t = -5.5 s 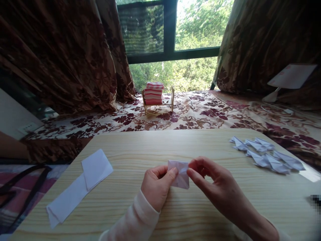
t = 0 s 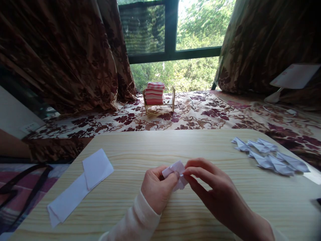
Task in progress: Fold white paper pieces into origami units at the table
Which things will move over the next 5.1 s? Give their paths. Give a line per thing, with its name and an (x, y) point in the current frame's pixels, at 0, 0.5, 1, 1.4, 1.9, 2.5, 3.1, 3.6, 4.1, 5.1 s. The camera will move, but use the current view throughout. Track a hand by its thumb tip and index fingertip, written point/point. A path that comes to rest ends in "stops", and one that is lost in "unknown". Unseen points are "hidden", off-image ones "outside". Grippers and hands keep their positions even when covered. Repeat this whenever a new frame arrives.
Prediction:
left hand: (180, 174)/(182, 179) (181, 176)/(183, 185) (181, 177)/(183, 187) (180, 178)/(180, 186) (180, 177)/(180, 188) (184, 181)/(183, 194) (183, 177)/(187, 188) (182, 177)/(187, 179) (181, 176)/(185, 186) (182, 174)/(179, 186)
right hand: (189, 177)/(184, 177) (189, 176)/(186, 179) (190, 175)/(187, 181) (189, 177)/(185, 180) (189, 178)/(183, 181) (188, 179)/(186, 187) (187, 173)/(188, 183) (188, 172)/(186, 181) (191, 174)/(187, 170) (189, 177)/(184, 180)

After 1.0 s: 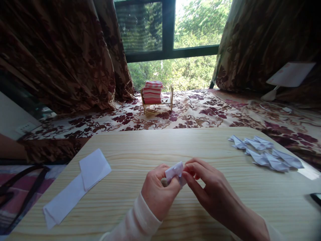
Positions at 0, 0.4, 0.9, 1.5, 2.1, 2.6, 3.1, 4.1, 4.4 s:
left hand: (177, 176)/(180, 185) (176, 177)/(177, 184) (177, 175)/(176, 187) (181, 180)/(180, 192) (179, 176)/(183, 187) (179, 175)/(184, 178) (178, 174)/(182, 184) (179, 173)/(176, 185) (177, 173)/(180, 182)
right hand: (186, 173)/(184, 180) (186, 176)/(182, 179) (185, 177)/(180, 180) (185, 178)/(183, 186) (183, 172)/(185, 181) (184, 171)/(183, 180) (188, 173)/(184, 168) (186, 175)/(181, 179) (186, 177)/(180, 182)

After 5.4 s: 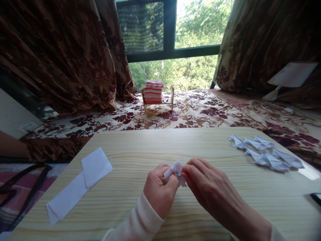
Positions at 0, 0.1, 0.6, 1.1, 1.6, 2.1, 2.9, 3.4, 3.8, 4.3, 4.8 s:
small folded white paper: (175, 171) (175, 172) (176, 174) (176, 171) (176, 172) (178, 174) (174, 171) (176, 173) (176, 171) (180, 178) (180, 176)
left hand: (176, 174)/(181, 185) (176, 175)/(182, 187) (179, 176)/(180, 189) (183, 174)/(188, 180) (184, 175)/(190, 179) (189, 177)/(189, 184) (181, 170)/(182, 179) (185, 173)/(187, 180) (180, 171)/(183, 176) (184, 175)/(186, 183) (185, 176)/(189, 178)
right hand: (186, 173)/(182, 178) (186, 173)/(183, 180) (186, 173)/(186, 181) (182, 172)/(185, 180) (184, 171)/(188, 182) (183, 172)/(187, 181) (179, 176)/(183, 188) (182, 175)/(186, 188) (181, 173)/(187, 186) (184, 170)/(184, 179) (183, 166)/(184, 178)

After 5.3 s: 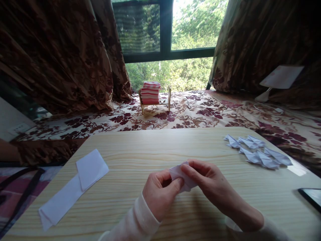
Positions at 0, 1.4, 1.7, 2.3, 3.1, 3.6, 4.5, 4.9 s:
small folded white paper: (183, 177) (174, 168) (172, 164) (173, 160) (172, 162) (170, 163) (170, 163) (174, 171)
left hand: (186, 181)/(190, 183) (172, 164)/(177, 176) (172, 164)/(176, 175) (176, 167)/(180, 181) (180, 171)/(182, 170) (176, 171)/(181, 168) (177, 172)/(178, 173) (169, 164)/(172, 165)
right hand: (180, 168)/(183, 179) (190, 174)/(179, 174) (184, 181)/(172, 180) (182, 173)/(176, 176) (178, 166)/(182, 177) (175, 171)/(173, 179) (181, 164)/(177, 167) (181, 169)/(179, 170)

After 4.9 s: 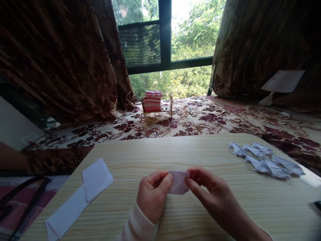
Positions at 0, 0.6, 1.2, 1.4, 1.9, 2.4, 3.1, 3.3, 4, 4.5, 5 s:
small folded white paper: (179, 182) (178, 186) (178, 189) (179, 189) (179, 186) (183, 190) (178, 178) (177, 179) (182, 178) (182, 174) (185, 173)
left hand: (173, 175)/(176, 176) (176, 178)/(182, 182) (176, 178)/(180, 190) (177, 177)/(181, 189) (176, 177)/(183, 189) (181, 182)/(184, 189) (174, 180)/(174, 185) (173, 179)/(175, 188) (179, 182)/(181, 197) (181, 182)/(181, 190) (184, 183)/(187, 189)
right hand: (185, 179)/(183, 181) (189, 186)/(177, 183) (189, 188)/(178, 185) (190, 188)/(178, 186) (185, 183)/(184, 186) (187, 183)/(191, 194) (189, 188)/(177, 186) (187, 189)/(177, 189) (188, 181)/(185, 188) (186, 179)/(187, 175) (182, 175)/(181, 179)

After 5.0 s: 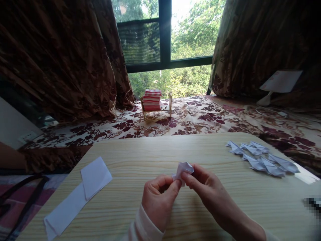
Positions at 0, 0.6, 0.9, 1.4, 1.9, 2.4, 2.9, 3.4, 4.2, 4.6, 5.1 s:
small folded white paper: (184, 171) (179, 171) (180, 172) (180, 175) (180, 176) (179, 175) (182, 175) (181, 172) (182, 174) (181, 174) (186, 178)
left hand: (182, 181)/(185, 186) (180, 177)/(181, 191) (177, 176)/(181, 191) (178, 178)/(178, 196) (178, 177)/(178, 194) (175, 176)/(176, 193) (182, 182)/(182, 200) (183, 180)/(185, 191) (183, 183)/(184, 198) (181, 180)/(181, 197) (185, 185)/(188, 195)
right hand: (180, 173)/(179, 177) (186, 177)/(179, 177) (186, 177)/(183, 183) (188, 180)/(189, 188) (186, 185)/(185, 193) (186, 188)/(177, 187) (186, 181)/(189, 189) (181, 178)/(182, 170) (183, 173)/(183, 185) (184, 172)/(184, 182) (183, 174)/(189, 189)

